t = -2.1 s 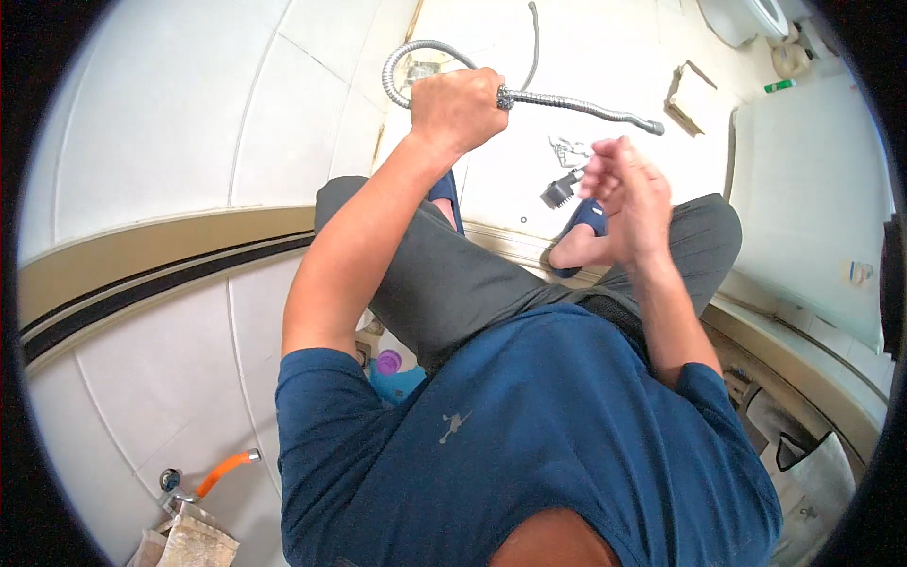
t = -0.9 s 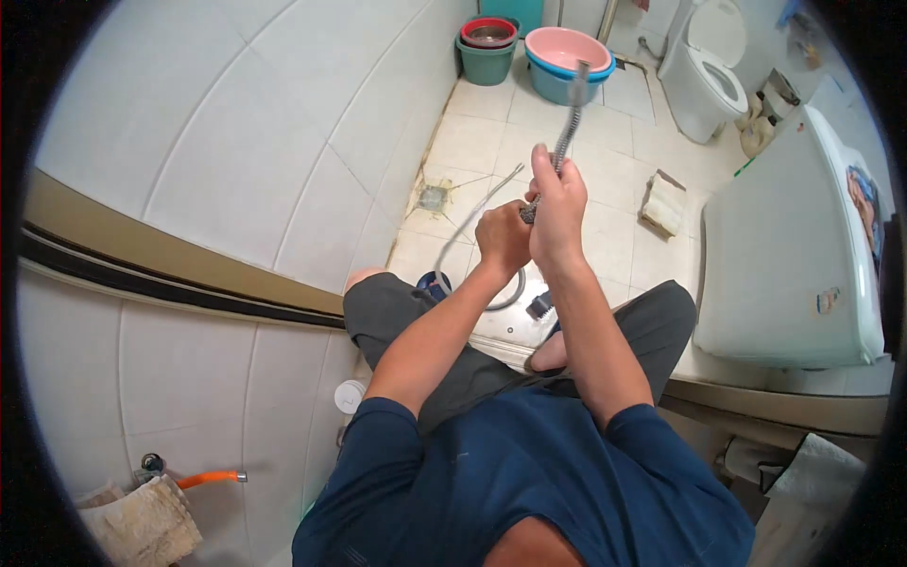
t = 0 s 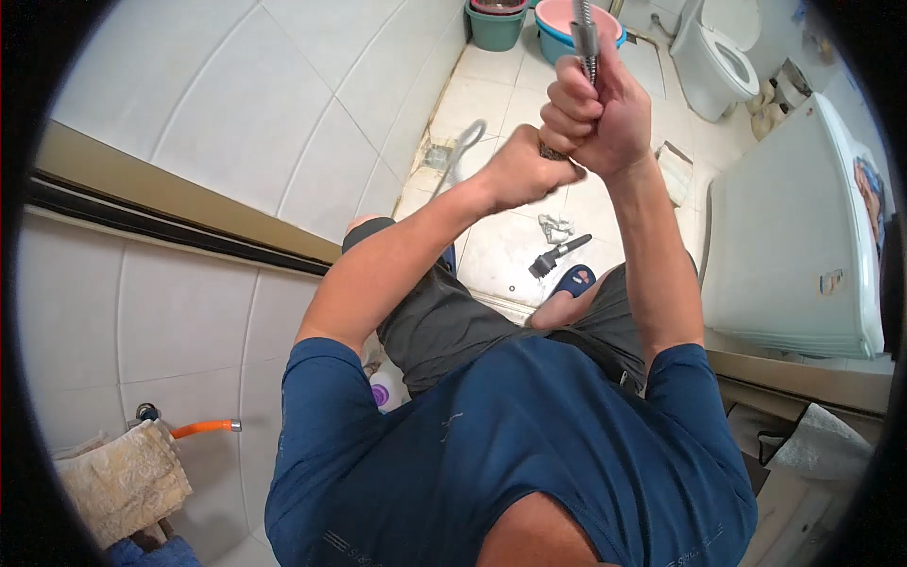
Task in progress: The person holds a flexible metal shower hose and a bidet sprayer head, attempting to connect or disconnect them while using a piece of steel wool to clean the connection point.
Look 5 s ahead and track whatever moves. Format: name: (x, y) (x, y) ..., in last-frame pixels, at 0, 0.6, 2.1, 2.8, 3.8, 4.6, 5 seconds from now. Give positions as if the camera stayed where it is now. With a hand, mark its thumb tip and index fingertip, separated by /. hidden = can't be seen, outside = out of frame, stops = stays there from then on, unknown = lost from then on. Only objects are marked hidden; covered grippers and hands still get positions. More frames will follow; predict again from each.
flexible metal shower hose: (461, 146) (540, 240) (508, 269) (514, 236) (488, 196) (528, 211) (525, 218)
steel wool scrubber: (550, 150) (569, 130) (552, 166) (512, 154) (485, 152) (492, 153) (499, 157)
left hand: (576, 171)/(565, 179) (594, 146)/(571, 155) (565, 183)/(552, 189) (530, 125)/(525, 155) (466, 114)/(493, 128) (476, 158)/(515, 125) (482, 160)/(522, 130)
right hand: (603, 42)/(603, 106) (664, 25)/(624, 68) (614, 81)/(596, 108) (569, 123)/(546, 120) (494, 192)/(488, 194) (539, 181)/(516, 184) (532, 183)/(513, 188)

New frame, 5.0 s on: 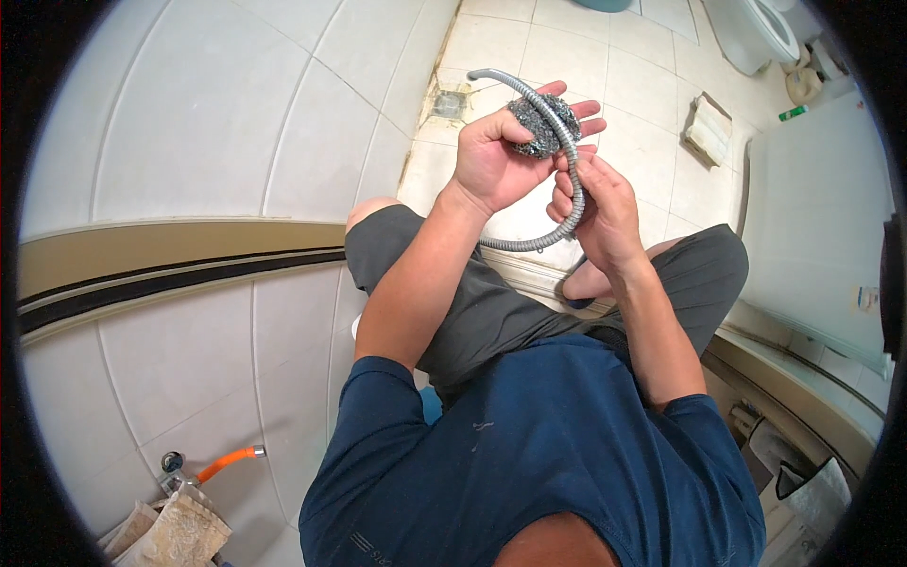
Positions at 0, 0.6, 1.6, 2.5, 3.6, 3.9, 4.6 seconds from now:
flexible metal shower hose: (577, 206) (570, 212) (581, 116) (512, 184) (445, 137) (455, 131) (456, 135)
steel wool scrubber: (543, 125) (548, 123) (546, 146) hidden hidden hidden hidden
left hand: (523, 132)/(571, 87) (530, 127)/(568, 81) (583, 144)/(546, 162) (508, 160)/(484, 167) (512, 163)/(508, 162) (530, 165)/(517, 164) (524, 180)/(520, 179)
right hand: (585, 160)/(561, 164) (581, 160)/(559, 168) (696, 111)/(678, 107) (522, 206)/(535, 225) (546, 185)/(559, 177) (542, 166)/(513, 213) (543, 182)/(544, 205)

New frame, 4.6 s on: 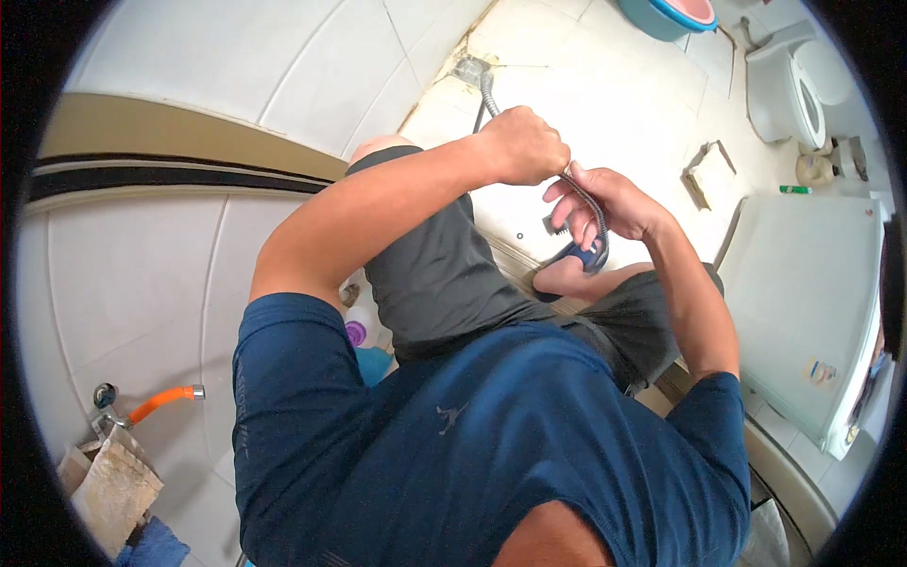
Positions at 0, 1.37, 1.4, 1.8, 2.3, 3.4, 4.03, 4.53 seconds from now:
flexible metal shower hose: (489, 99) (565, 187) (564, 192) (460, 93) (570, 199) (449, 107) (590, 68) (645, 25)
left hand: (541, 164)/(537, 162) (531, 148)/(528, 146) (532, 147)/(528, 146) (519, 153)/(518, 149) (534, 149)/(531, 147) (530, 154)/(529, 148) (556, 61)/(555, 58) unknown
right hand: (565, 172)/(553, 195) (554, 170)/(538, 190) (555, 170)/(530, 203) (551, 166)/(561, 158) (558, 170)/(548, 192) (550, 168)/(536, 185) (600, 82)/(601, 73) unknown

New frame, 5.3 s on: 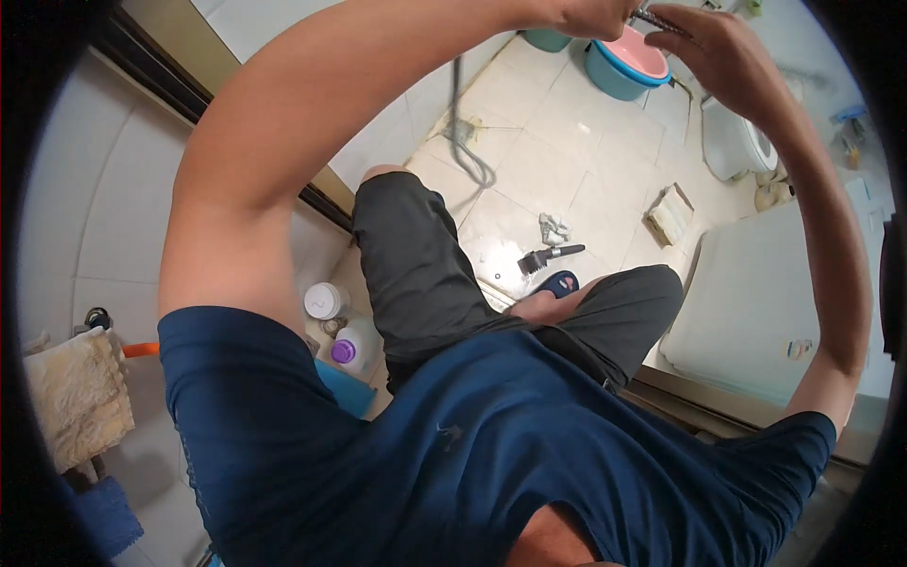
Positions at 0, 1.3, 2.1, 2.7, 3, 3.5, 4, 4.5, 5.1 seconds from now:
flexible metal shower hose: (456, 99) (511, 70) (567, 189) (514, 114) (508, 130) (509, 120) (482, 126) (497, 122) (501, 121)
left hand: (614, 15)/(599, 14) (555, 129)/(555, 130) (538, 175)/(539, 174) (544, 184)/(543, 181) (541, 191)/(539, 189) (545, 190)/(540, 185) (532, 192)/(533, 191) (541, 188)/(535, 186) (547, 188)/(539, 187)
right hand: (660, 40)/(662, 22) (592, 148)/(588, 134) (564, 176)/(552, 190) (561, 182)/(545, 200) (555, 205)/(556, 215) (562, 186)/(543, 211) (559, 201)/(562, 192) (550, 195)/(550, 217) (557, 195)/(539, 219)

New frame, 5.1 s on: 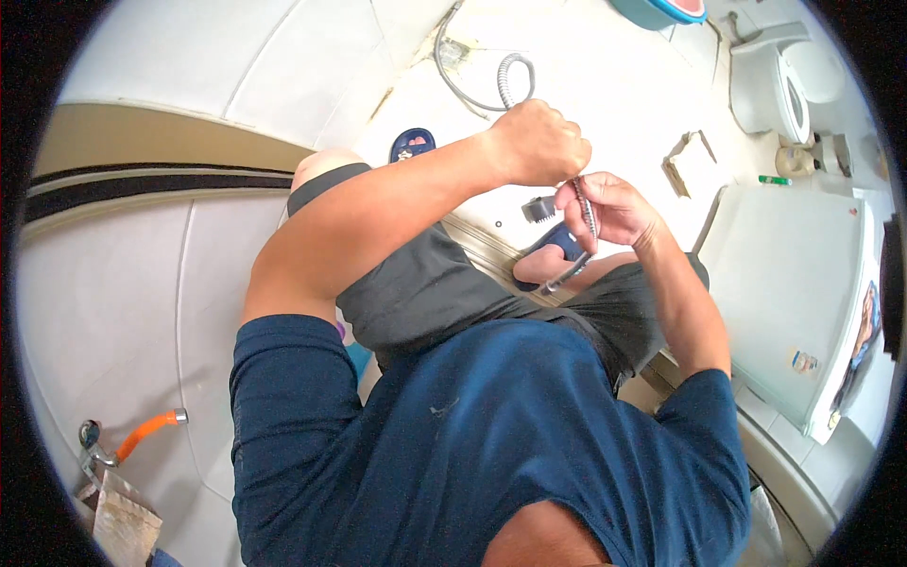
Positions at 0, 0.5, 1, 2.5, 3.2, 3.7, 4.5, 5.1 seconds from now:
flexible metal shower hose: (509, 61) (454, 74) (474, 79) (498, 60) (493, 64) (467, 67) (463, 60) (456, 86)
left hand: (568, 154)/(557, 151) (534, 161)/(535, 159) (546, 167)/(580, 134) (523, 89)/(523, 127) (534, 108)/(525, 136) (511, 107)/(502, 132) (515, 103)/(512, 132) (521, 112)/(527, 109)
right hand: (585, 175)/(558, 202) (566, 180)/(570, 170) (556, 170)/(547, 164) (540, 195)/(512, 220) (540, 198)/(528, 207) (528, 195)/(527, 201) (534, 192)/(520, 205) (537, 193)/(532, 197)

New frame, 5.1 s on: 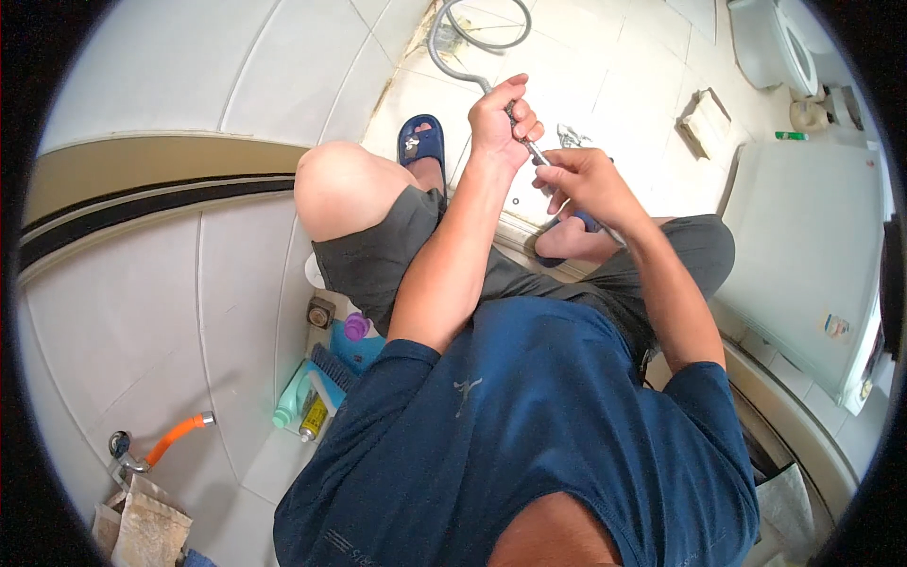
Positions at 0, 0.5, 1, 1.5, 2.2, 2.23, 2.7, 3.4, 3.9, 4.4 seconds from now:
flexible metal shower hose: (446, 68) (485, 54) (475, 33) (464, 64) (476, 58) (481, 59) (447, 48) (489, 61) (501, 55) (492, 42)
left hand: (517, 85)/(523, 81) (528, 83)/(533, 76) (531, 87)/(540, 77) (539, 90)/(548, 82) (524, 79)/(530, 68) (524, 80)/(530, 69) (507, 73)/(508, 64) (525, 77)/(529, 67) (532, 80)/(542, 68) (532, 81)/(542, 70)
right hand: (544, 165)/(541, 170) (549, 167)/(559, 174) (558, 161)/(545, 182) (558, 170)/(536, 191) (553, 158)/(531, 171) (557, 162)/(529, 180) (559, 150)/(567, 144) (563, 158)/(582, 162) (556, 158)/(559, 176) (566, 152)/(535, 185)

